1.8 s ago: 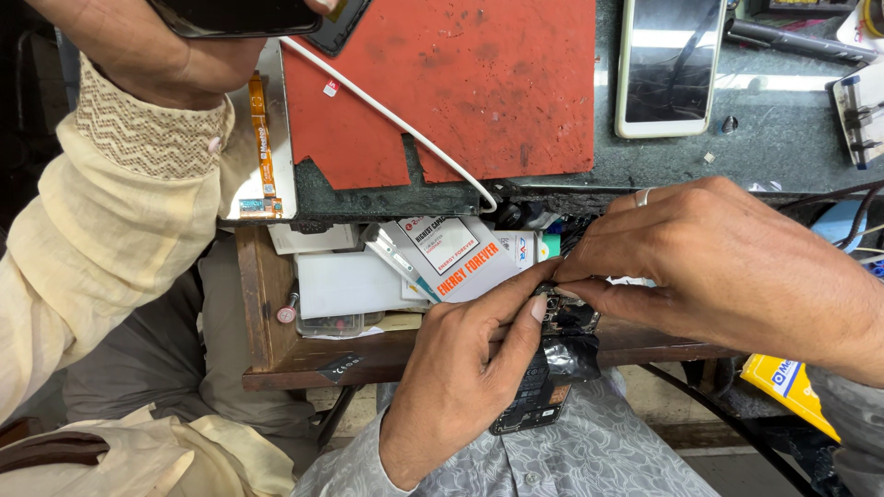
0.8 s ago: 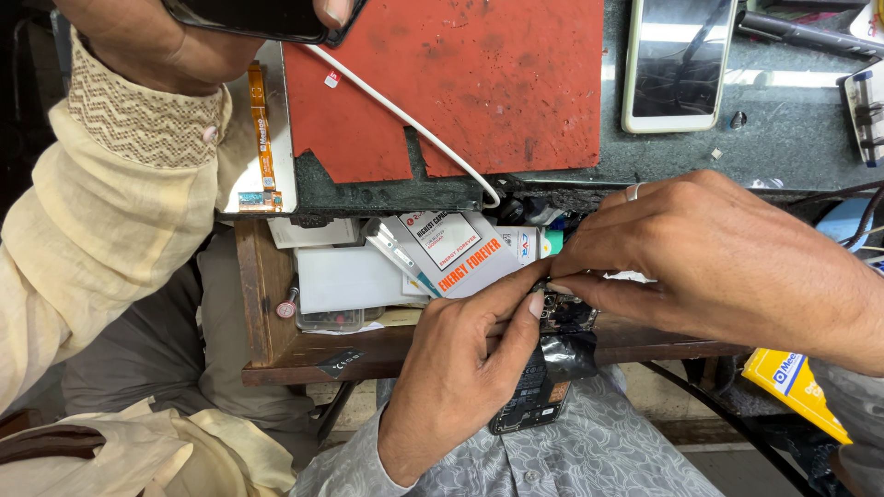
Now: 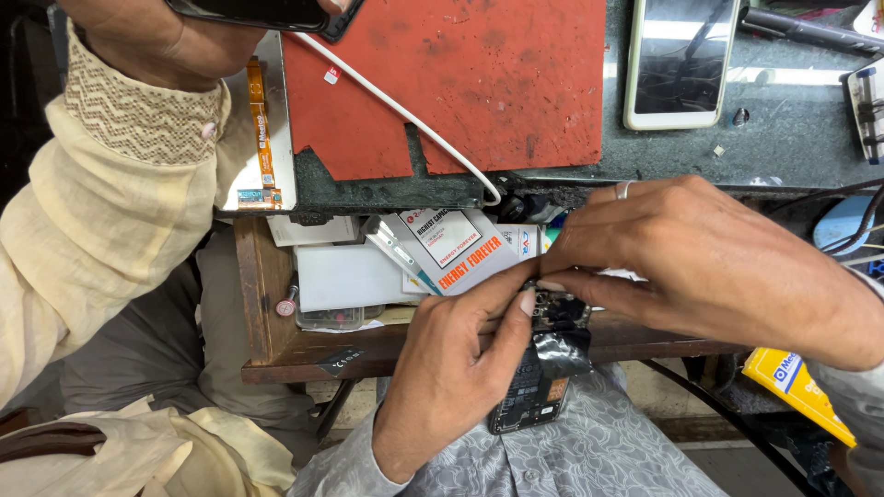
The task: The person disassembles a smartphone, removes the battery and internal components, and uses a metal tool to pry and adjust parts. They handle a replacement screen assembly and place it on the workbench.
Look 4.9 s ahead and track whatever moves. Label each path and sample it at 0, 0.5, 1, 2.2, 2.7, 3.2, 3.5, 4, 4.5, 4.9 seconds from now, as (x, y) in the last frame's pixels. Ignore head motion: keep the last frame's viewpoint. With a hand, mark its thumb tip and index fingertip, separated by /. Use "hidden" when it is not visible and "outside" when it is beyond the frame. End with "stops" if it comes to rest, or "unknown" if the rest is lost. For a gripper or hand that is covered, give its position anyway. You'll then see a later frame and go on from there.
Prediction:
left hand: (527, 300)/(536, 270) (524, 301)/(533, 254) (514, 277)/(530, 240) (540, 316)/(539, 248) (526, 328)/(531, 246) (529, 331)/(537, 250) (528, 332)/(537, 250) (524, 318)/(545, 258) (526, 283)/(543, 260) (528, 284)/(538, 267)
right hand: (573, 301)/(560, 271) (560, 301)/(550, 278) (563, 287)/(550, 259) (586, 321)/(586, 297) (584, 323)/(579, 303) (627, 285)/(621, 252) (575, 307)/(566, 265) (567, 306)/(559, 270) stops

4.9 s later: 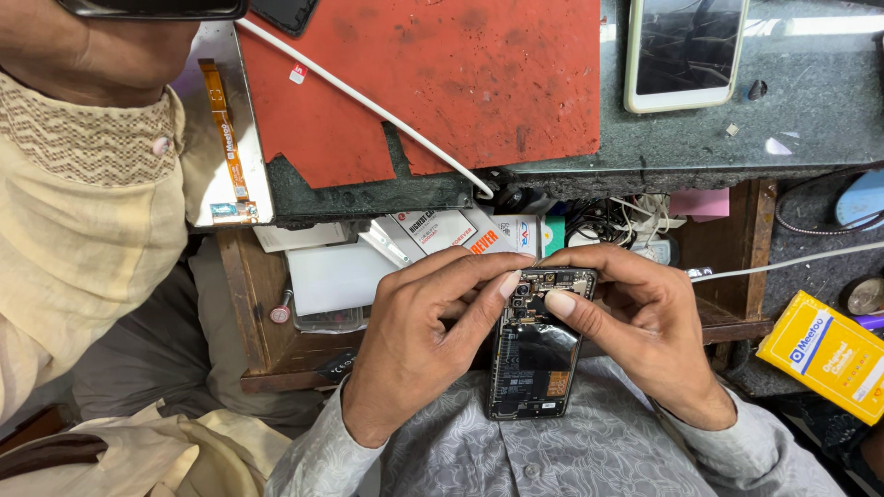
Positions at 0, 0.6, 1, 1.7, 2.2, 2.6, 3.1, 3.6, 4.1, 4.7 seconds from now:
opened smartphone with exposed battery and board: (540, 345) (543, 335) (543, 334) (546, 336) (550, 339) (541, 328) (539, 318) (546, 315) (546, 309) (545, 317)
left hand: (510, 282)/(523, 262) (510, 311)/(518, 253) (515, 313)/(523, 258) (510, 314)/(502, 233) (513, 310)/(518, 235) (514, 348)/(501, 229) (536, 275)/(517, 219) (544, 286)/(531, 204) (540, 297)/(514, 193) (536, 289)/(516, 182)
right hand: (557, 303)/(544, 267) (564, 288)/(554, 255) (564, 291)/(556, 254) (562, 297)/(552, 254) (567, 296)/(555, 257) (602, 282)/(564, 235) (576, 305)/(573, 221) (575, 284)/(573, 213) (570, 279)/(574, 212) (573, 292)/(572, 223)

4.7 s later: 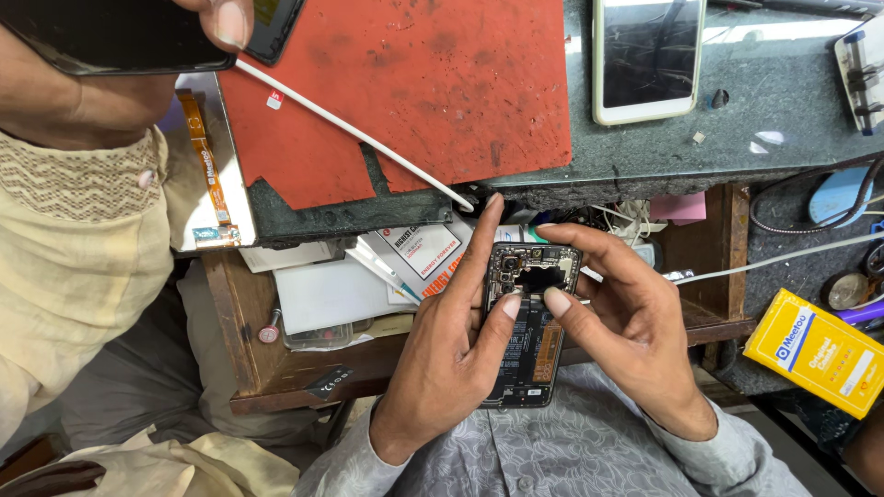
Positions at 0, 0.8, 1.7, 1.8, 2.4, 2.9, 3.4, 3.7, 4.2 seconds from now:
left hand: (515, 299)/(492, 195) (530, 328)/(505, 217) (530, 325)/(510, 224) (527, 328)/(509, 226) (514, 332)/(503, 224) (505, 331)/(504, 226) (505, 320)/(503, 229) stops
right hand: (554, 300)/(550, 232) (543, 310)/(539, 244) (543, 308)/(539, 244) (543, 307)/(541, 244) (539, 312)/(539, 247) (532, 309)/(542, 249) (536, 308)/(545, 250) (531, 311)/(542, 250) (525, 312)/(533, 247)

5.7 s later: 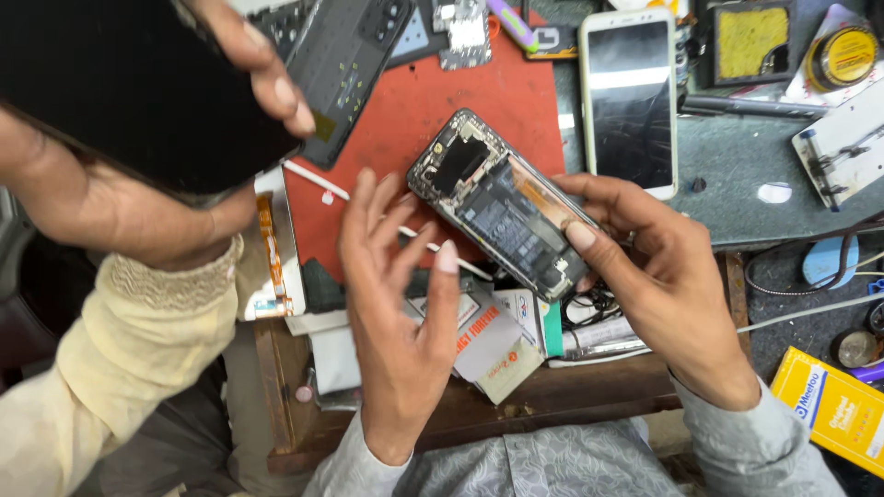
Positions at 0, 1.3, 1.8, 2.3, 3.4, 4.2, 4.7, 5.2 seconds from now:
opened smartphone with exposed battery and board: (506, 206) (498, 195) (493, 192) (496, 192) (486, 195) stops
metal tweezers: hidden hidden (605, 117) (560, 156) (540, 168) (543, 175) (545, 152) (537, 156)
left hand: (445, 260)/(365, 186) (496, 269)/(459, 127) (491, 268)/(447, 136) (488, 263)/(439, 153) (482, 266)/(434, 155) (465, 253)/(436, 155) (465, 241)/(439, 151) (467, 244)/(438, 154)

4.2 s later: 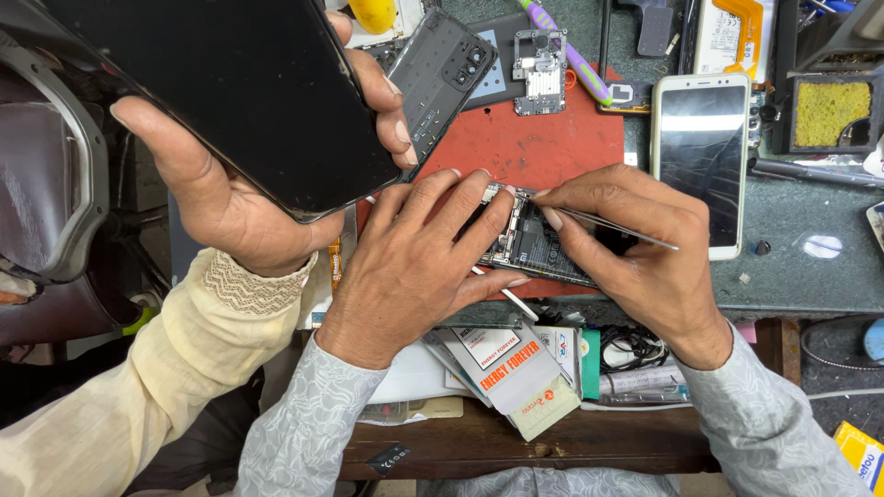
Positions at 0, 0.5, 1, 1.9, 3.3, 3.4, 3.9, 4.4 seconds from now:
metal tweezers: (602, 222) (607, 202) (600, 204) (598, 194) (617, 183) (621, 184) (608, 195) (608, 199)
right hand: (558, 221)/(546, 196) (561, 203)/(559, 185) (558, 206)/(556, 187) (561, 199)/(551, 185) (568, 193)/(562, 181) (574, 192)/(567, 179) (565, 200)/(558, 189) (568, 201)/(557, 192)

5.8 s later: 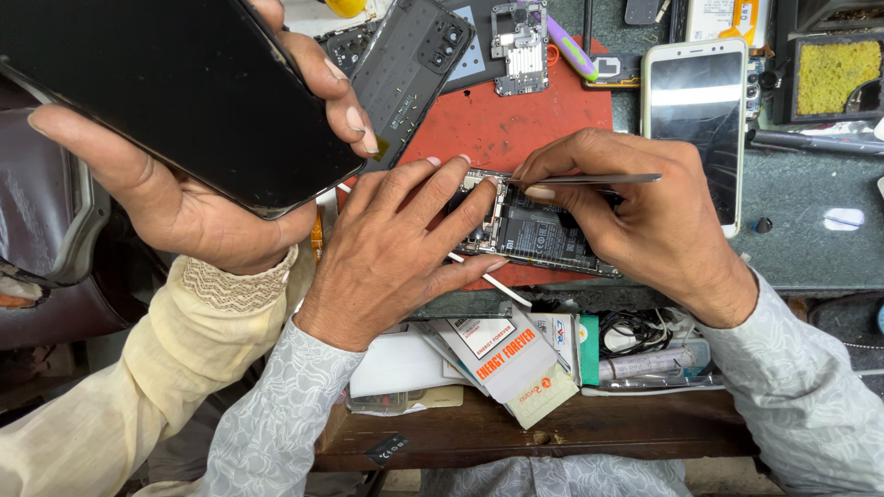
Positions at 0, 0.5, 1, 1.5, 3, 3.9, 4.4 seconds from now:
metal tweezers: (586, 179) (583, 185) (584, 191) (585, 188) (581, 196) (559, 192) (576, 183)

